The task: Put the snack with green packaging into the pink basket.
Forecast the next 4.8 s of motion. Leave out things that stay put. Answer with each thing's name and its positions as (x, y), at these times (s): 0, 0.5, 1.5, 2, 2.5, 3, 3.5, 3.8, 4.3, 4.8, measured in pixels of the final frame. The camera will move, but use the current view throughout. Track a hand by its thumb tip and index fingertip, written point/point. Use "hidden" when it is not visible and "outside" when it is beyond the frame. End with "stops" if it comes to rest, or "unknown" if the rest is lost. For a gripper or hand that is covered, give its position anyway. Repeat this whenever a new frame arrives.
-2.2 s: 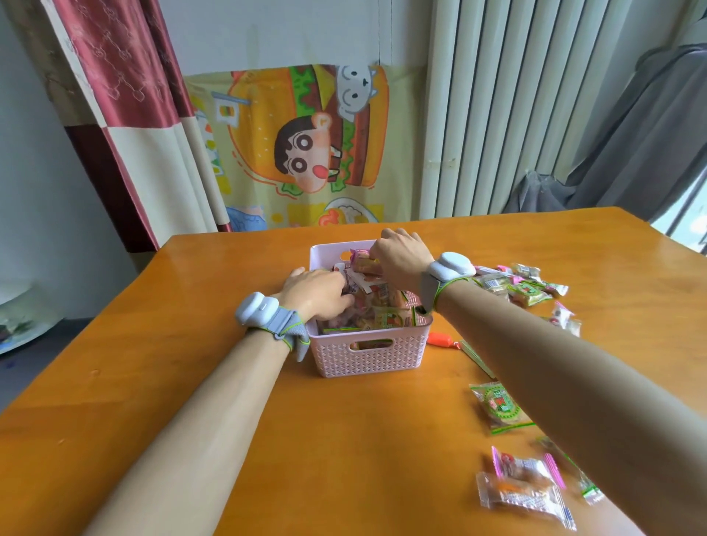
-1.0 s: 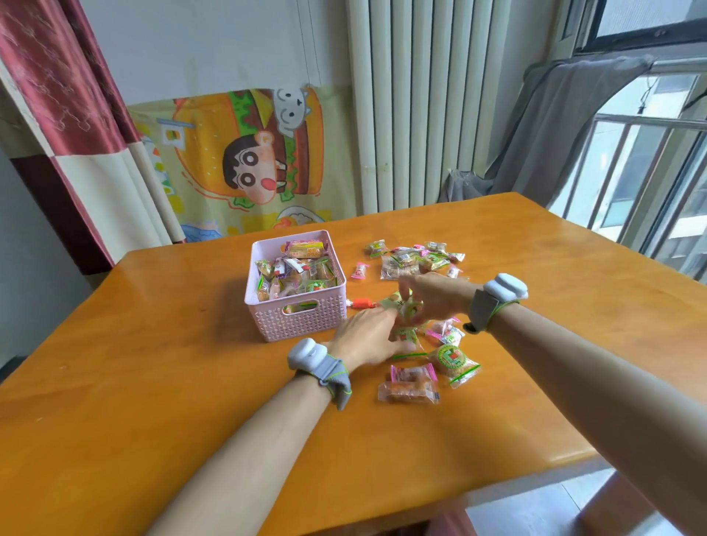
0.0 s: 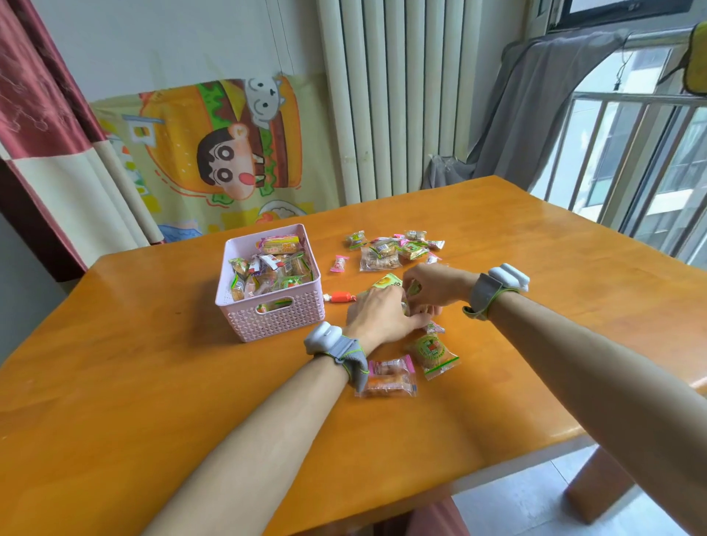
orange-red wrapped snack: (341, 296) (341, 296) (341, 296) (341, 296) (341, 296) hidden hidden hidden (299, 249) (253, 281)
flat light green packet: (387, 284) (387, 284) (387, 284) (387, 284) (387, 284) (387, 284) (378, 294) (381, 286) (335, 245) (264, 251)
round cake in green wrapper: (413, 288) (417, 269) (290, 247) (277, 273) (282, 281) hidden hidden hidden hidden hidden
pink and white wrapped snack: (431, 323) (416, 322) (257, 265) (255, 273) hidden hidden hidden hidden hidden hidden
left hand: (432, 315)/(407, 309) (420, 320)/(407, 310) (261, 280)/(247, 252) (254, 284)/(256, 279) (268, 278)/(268, 282) (346, 303)/(350, 299) (341, 308)/(350, 290) (345, 307)/(350, 293) (294, 252)/(297, 239) (230, 281)/(240, 265)
right hand: (406, 305)/(409, 297) (403, 283)/(413, 279) (272, 260)/(282, 248) (280, 277)/(278, 266) (295, 264)/(287, 269) (374, 289)/(359, 282) (386, 301)/(375, 278) (380, 300)/(381, 275) (331, 260)/(345, 235) (263, 268)/(280, 245)

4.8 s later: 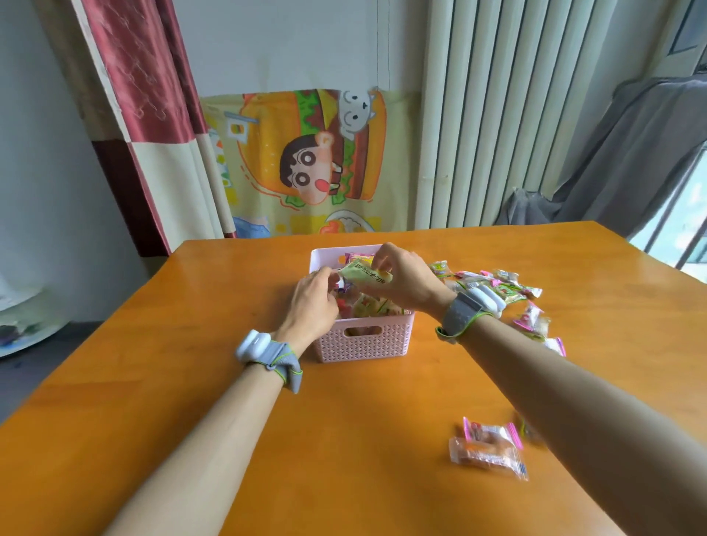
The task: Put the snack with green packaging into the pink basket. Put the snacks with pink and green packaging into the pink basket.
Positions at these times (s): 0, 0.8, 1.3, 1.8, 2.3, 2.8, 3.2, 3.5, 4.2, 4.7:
flat light green packet: (363, 273) (350, 286) (342, 294) stops
round cake in green wrapper: (530, 431) (530, 431) (530, 431) (542, 421) (525, 369) (503, 356) (467, 299) (428, 262) (373, 265) (371, 276)
pair of pink and clear wrapped snacks: (489, 448) (489, 448) (489, 448) (494, 401) (478, 366) (467, 355) (443, 295) (385, 265) (335, 265) hidden
left hand: (321, 296)/(331, 280) (380, 297)/(391, 292) (487, 385)/(478, 375) (500, 433)/(485, 393) (485, 385)/(478, 360) (465, 366)/(466, 345) (431, 305)/(448, 287) (382, 271)/(388, 256) (344, 270)/(334, 257) (361, 282)/(354, 281)
right hand: (359, 289)/(377, 267) (414, 294)/(401, 298) (492, 367)/(493, 364) (548, 444)/(529, 399) (519, 386)/(514, 346) (507, 379)/(492, 346) (466, 321)/(461, 295) (424, 285)/(422, 257) (383, 268)/(378, 252) (381, 287)/(385, 293)

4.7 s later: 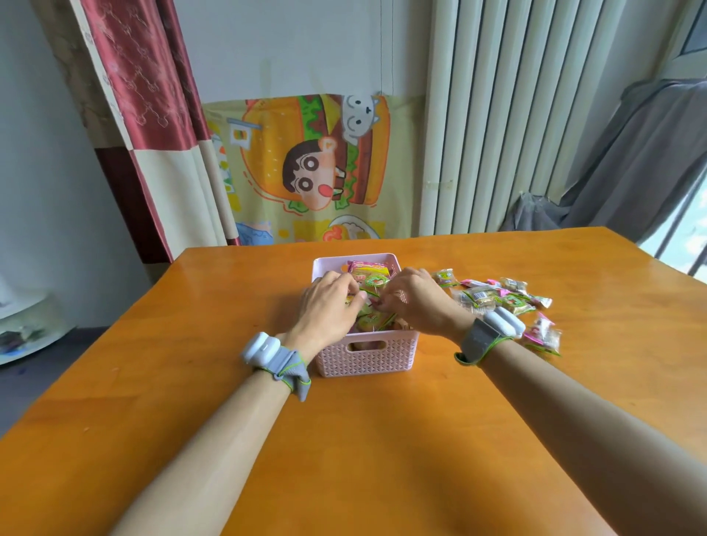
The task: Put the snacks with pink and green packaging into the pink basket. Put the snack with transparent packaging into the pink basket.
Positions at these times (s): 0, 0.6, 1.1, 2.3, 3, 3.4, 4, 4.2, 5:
small pink candy: hidden (426, 305) hidden (434, 248) (417, 245) (405, 266) hidden hidden hidden
small green wrapped snack: (444, 277) (444, 277) hidden (426, 258) (410, 269) (404, 273) (431, 277) stops
green-edged snack packets: (514, 303) (514, 303) (514, 303) (514, 303) (514, 303) (514, 303) (514, 303) (514, 303) (501, 295)
left hand: (364, 294)/(357, 292) (397, 339)/(369, 330) (407, 310)/(381, 303) (406, 304)/(394, 278) (405, 303)/(396, 275) (403, 308)/(381, 259) (399, 304)/(396, 294) (400, 303)/(398, 293) (423, 314)/(423, 305)
right hand: (385, 299)/(388, 304) (431, 318)/(423, 293) (437, 290)/(431, 281) (435, 257)/(434, 247) (412, 255)/(411, 257) (398, 269)/(400, 259) (469, 296)/(455, 283) (468, 310)/(465, 289) (487, 303)/(491, 293)

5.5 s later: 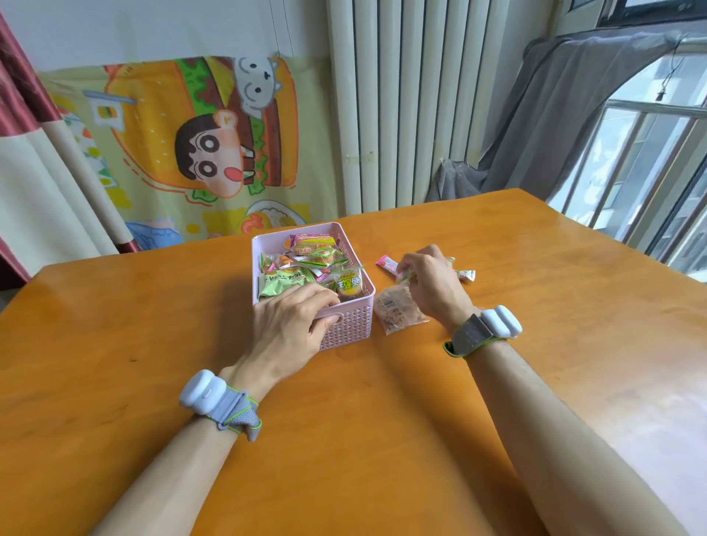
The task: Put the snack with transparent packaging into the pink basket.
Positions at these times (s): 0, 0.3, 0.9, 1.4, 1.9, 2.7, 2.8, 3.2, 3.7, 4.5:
pink plastic basket: (313, 288) (313, 288) (313, 288) (313, 288) (313, 288) (310, 295) (311, 296) (326, 317) (336, 300) (336, 300)
green-edged snack packets: (409, 276) (386, 240) (312, 258) (307, 270) (313, 280) stops
transparent snack packet: (399, 308) (399, 308) (399, 308) (399, 308) (399, 308) (379, 236) (360, 235) (305, 272) (304, 269) (299, 251)
left hand: (337, 316)/(335, 305) (343, 300)/(332, 289) (283, 280)/(282, 262) (310, 291)/(303, 302) (332, 317)/(307, 304) (329, 318)/(301, 318) (333, 322)/(303, 322) (333, 336)/(322, 337) (293, 287)/(308, 274) (322, 293)/(324, 294)
right hand: (421, 280)/(401, 272) (378, 244)/(372, 223) (318, 262)/(336, 248) (325, 279)/(320, 280) (395, 286)/(379, 271) (374, 249)/(383, 229) (354, 251)/(366, 229) (305, 278)/(318, 269) (327, 276)/(319, 274) (392, 282)/(384, 274)

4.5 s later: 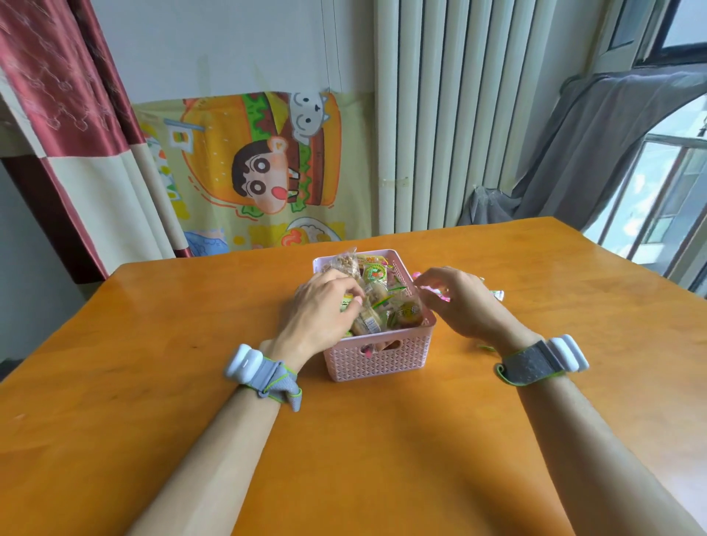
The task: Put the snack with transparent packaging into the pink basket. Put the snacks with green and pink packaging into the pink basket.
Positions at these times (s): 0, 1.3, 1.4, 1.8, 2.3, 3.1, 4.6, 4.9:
pink, clear and green wrapped snacks: hidden (424, 256) (409, 255) (402, 274) (397, 272) (397, 272) hidden hidden
small white and green wrapped snacks: (477, 287) (477, 287) (477, 287) (477, 287) (469, 280) (455, 268) hidden hidden
pink and white stick packets: (433, 290) (433, 290) (433, 290) (433, 290) (433, 290) (433, 290) (433, 290) (465, 284)
left hand: (360, 297)/(361, 299) (420, 308)/(391, 281) (406, 312)/(376, 275) (402, 314)/(369, 271) (400, 313)/(370, 275) (401, 311)/(371, 273) (426, 302)/(411, 277) (449, 279)/(447, 273)
right hand: (422, 292)/(415, 285) (423, 244)/(425, 245) (407, 250)/(406, 246) (404, 271)/(406, 287) (455, 286)/(449, 271) (450, 270)/(450, 262) (434, 298)/(433, 283) (442, 307)/(444, 303)

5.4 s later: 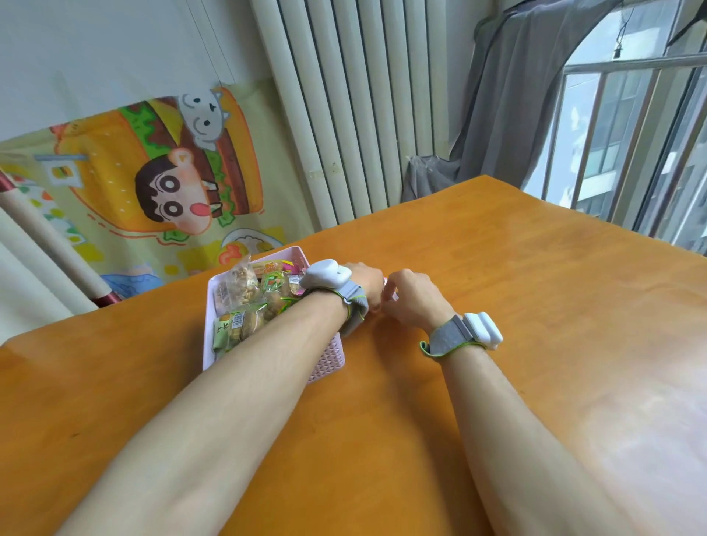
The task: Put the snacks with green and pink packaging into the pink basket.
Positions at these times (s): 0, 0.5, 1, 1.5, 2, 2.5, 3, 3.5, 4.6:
pink plastic basket: (271, 320) (271, 320) (271, 320) (271, 320) (271, 320) (271, 320) (265, 331) (225, 375) (240, 376)
pink and white stick packets: (389, 290) (374, 265) (285, 242) (231, 287) (216, 299) (215, 303) (130, 362) stops
left hand: (378, 301)/(375, 297) (371, 279)/(381, 274) (320, 246)/(305, 247) (257, 290)/(252, 267) (252, 288)/(260, 265) (239, 290)/(250, 277) (196, 339)/(216, 323) (183, 383)/(187, 366) (229, 296)/(235, 282)
right hand: (383, 304)/(388, 297) (388, 276)/(381, 270) (300, 264)/(314, 247) (276, 281)/(288, 266) (268, 306)/(275, 297) (276, 301)/(282, 295) (196, 394)/(219, 373) (186, 423)/(260, 404) (310, 362)/(329, 348)

